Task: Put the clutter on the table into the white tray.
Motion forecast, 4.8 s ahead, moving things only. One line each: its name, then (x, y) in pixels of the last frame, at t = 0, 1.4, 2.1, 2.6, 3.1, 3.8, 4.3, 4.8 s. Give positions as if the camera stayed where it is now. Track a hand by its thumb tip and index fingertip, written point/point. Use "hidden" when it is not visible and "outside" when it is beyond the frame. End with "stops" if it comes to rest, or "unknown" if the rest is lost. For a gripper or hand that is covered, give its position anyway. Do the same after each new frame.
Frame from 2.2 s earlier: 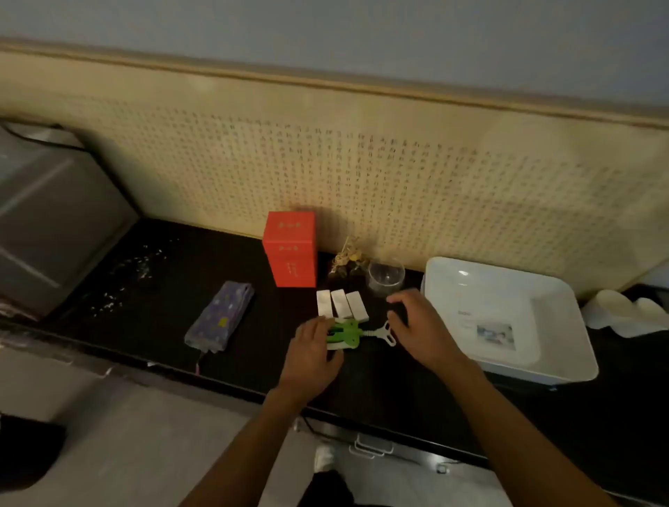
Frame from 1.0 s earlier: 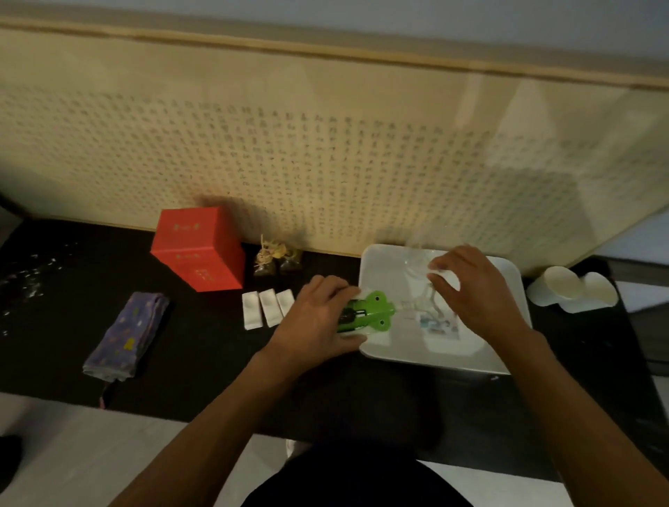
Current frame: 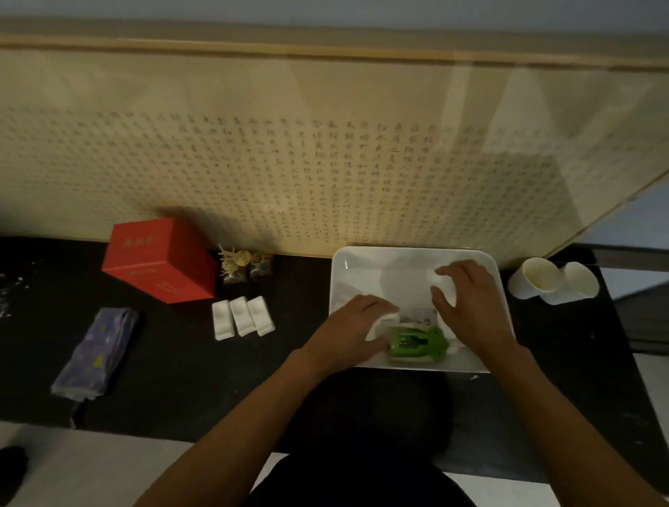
pair of small white boxes: (232, 318) (285, 309) (397, 303) (422, 312) (416, 311) stops
single small white box: (261, 316) (334, 290) (420, 303) (438, 314) (443, 311) stops
small reed diffuser bottle: (234, 268) (234, 268) (234, 268) (234, 268) (234, 268) (251, 285) (309, 266) (399, 277)
small reed diffuser bottle: (260, 264) (260, 264) (260, 264) (260, 264) (260, 264) (268, 280) (343, 271) (424, 277)
left hand: (390, 335)/(395, 305) (291, 335)/(295, 296) (403, 319)/(404, 294) (430, 328)/(428, 319) (270, 297)/(257, 277) (244, 295)/(244, 282) (303, 275)/(299, 254) (383, 279)/(392, 264)
right hand: (434, 291)/(440, 274) (321, 316)/(332, 264) (413, 316)/(411, 305) (434, 322)/(435, 313) (305, 285)/(304, 263) (261, 292)/(267, 276) (332, 286)/(337, 268) (426, 283)/(430, 268)

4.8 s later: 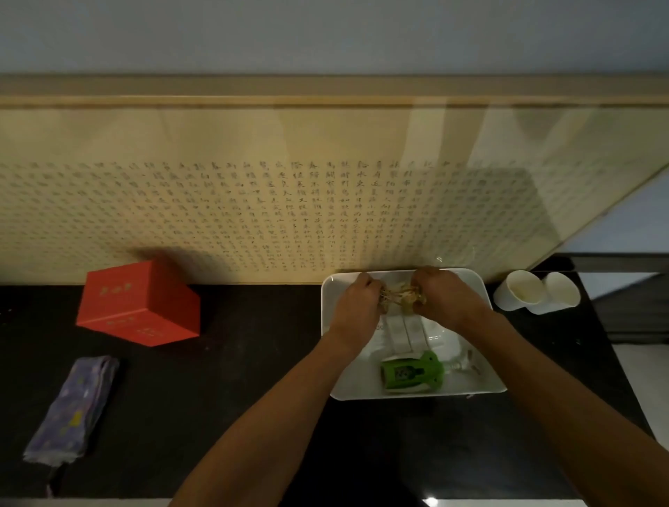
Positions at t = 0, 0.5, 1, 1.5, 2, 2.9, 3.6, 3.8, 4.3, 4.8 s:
red box: (139, 302) (139, 302) (139, 302) (139, 302) (147, 300) (377, 299) (358, 313) (360, 312) (371, 310) (371, 310)
left hand: (372, 304)/(380, 287) (390, 298)/(395, 286) (382, 304)/(381, 279) (159, 369)/(127, 358) (146, 338)/(124, 291) (356, 354)/(334, 273) (355, 361)/(340, 291) (348, 364)/(323, 292) (226, 418)/(224, 395) outside
right hand: (415, 306)/(417, 290) (418, 302)/(423, 286) (431, 308)/(430, 291) (301, 407)/(297, 401) (241, 433)/(235, 434) (349, 451)/(342, 450) (387, 462)/(380, 460) (380, 462)/(372, 459) (324, 467)/(316, 471) outside

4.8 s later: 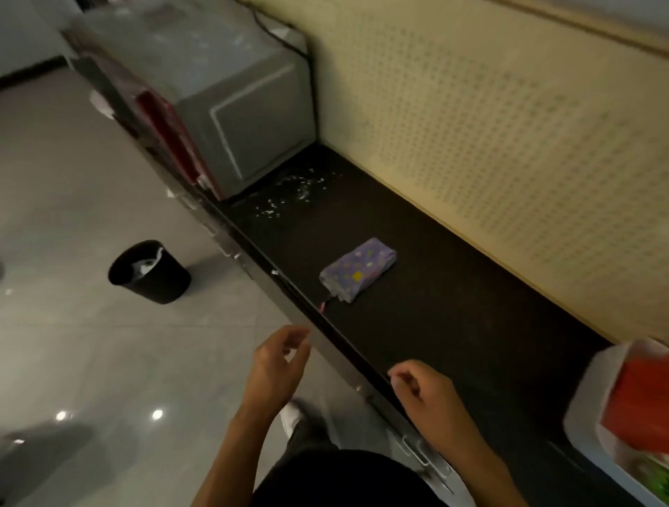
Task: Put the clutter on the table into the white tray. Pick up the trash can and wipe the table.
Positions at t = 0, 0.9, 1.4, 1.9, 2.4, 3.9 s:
black trash can: (148, 272) (148, 272) (148, 272) (148, 272) (153, 272) (198, 272)
left hand: (306, 343)/(310, 333) (72, 268)/(74, 263) (58, 243)/(62, 242) (107, 273)/(99, 280) (119, 277)/(113, 274) (131, 274)/(135, 262)
right hand: (394, 381)/(386, 379) (116, 235)/(114, 237) (87, 216)/(83, 217) (114, 241)/(112, 243) (136, 247)/(135, 249) (240, 232)/(235, 228)

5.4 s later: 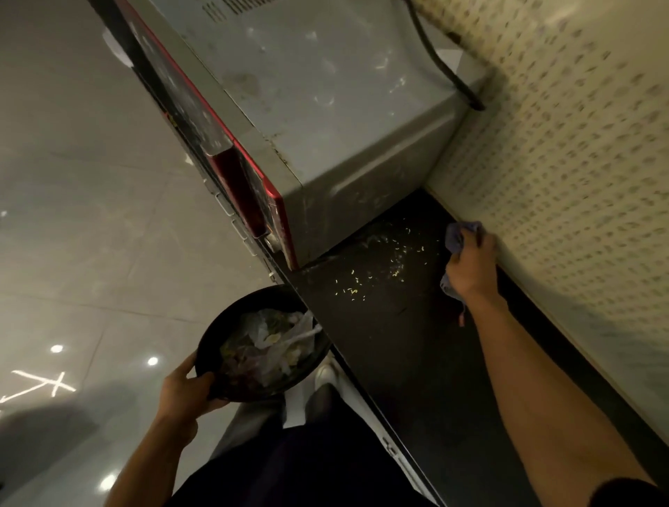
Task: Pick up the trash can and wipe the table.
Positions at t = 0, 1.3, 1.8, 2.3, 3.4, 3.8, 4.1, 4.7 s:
purple dotted cloth: (458, 256) (400, 248) (387, 229) (438, 250) (411, 273) (393, 267) (382, 252) (395, 282)
left hand: (211, 382)/(204, 351) (212, 383)/(205, 356) (215, 387)/(207, 358) (221, 391)/(210, 362) (222, 396)/(208, 367) stops
right hand: (456, 257)/(465, 231) (421, 259)/(397, 244) (394, 245)/(376, 222) (441, 247)/(422, 231) (410, 275)/(409, 245) (395, 262)/(390, 238) (390, 265)/(377, 240) (401, 277)/(392, 253)

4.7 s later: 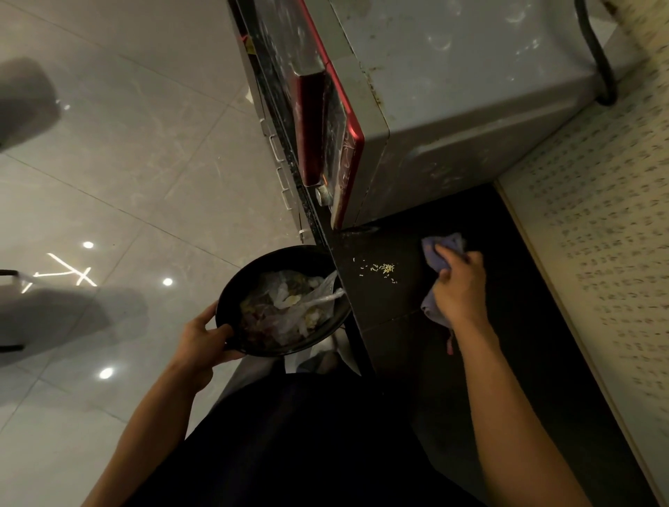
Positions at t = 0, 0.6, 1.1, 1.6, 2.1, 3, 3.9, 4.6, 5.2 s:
black trash can: (283, 301) (279, 291) (277, 284) (281, 283) (275, 277) (278, 282) (217, 256) (123, 138) (158, 39)
purple dotted cloth: (438, 272) (387, 261) (335, 264) (399, 260) (328, 253) (413, 282) (252, 248) (148, 121) outside
left hand: (232, 332)/(226, 301) (226, 318)/(223, 286) (225, 303)/(226, 272) (225, 302)/(227, 272) (223, 298)/(226, 268) (222, 306)/(223, 272) (162, 284)/(164, 256) (59, 152)/(69, 129) (97, 39)/(112, 25)
right hand: (443, 269)/(441, 242) (376, 275)/(387, 239) (332, 278)/(332, 244) (403, 250)/(412, 230) (326, 265)/(321, 236) (407, 284)/(422, 257) (250, 242)/(248, 218) (146, 117)/(150, 97) outside

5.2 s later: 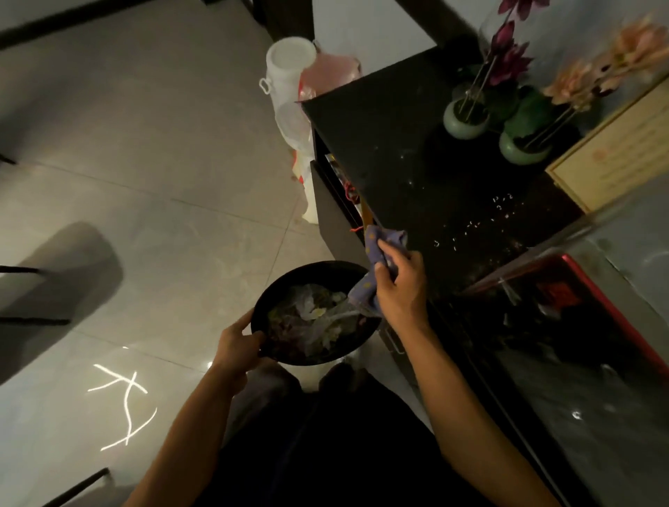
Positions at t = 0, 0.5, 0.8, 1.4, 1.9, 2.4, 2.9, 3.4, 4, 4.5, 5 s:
black trash can: (316, 313) (321, 272) (318, 257) (361, 317) (389, 333) (387, 315) (383, 309) (383, 302) (381, 309) stops
purple dotted cloth: (376, 269) (395, 195) (402, 190) (402, 190) (402, 190) (400, 202) (471, 172) (529, 181) (503, 225) (565, 189) (535, 213)
left hand: (259, 341)/(263, 309) (264, 266)/(282, 243) (276, 237)/(298, 220) (336, 267)/(358, 262) (390, 224)/(409, 229) (379, 196)/(403, 214) (453, 169)/(471, 163) (504, 175)/(546, 166) (501, 213)/(520, 227) (559, 176)/(575, 187) (543, 203)/(548, 220)
right hand: (378, 262)/(380, 241) (397, 187)/(411, 178) (380, 240)/(399, 233) (351, 362)/(365, 361) (387, 372)/(394, 372) (378, 348)/(384, 353) (371, 337)/(376, 343) (370, 335)/(384, 344) (369, 340)/(382, 356) stops

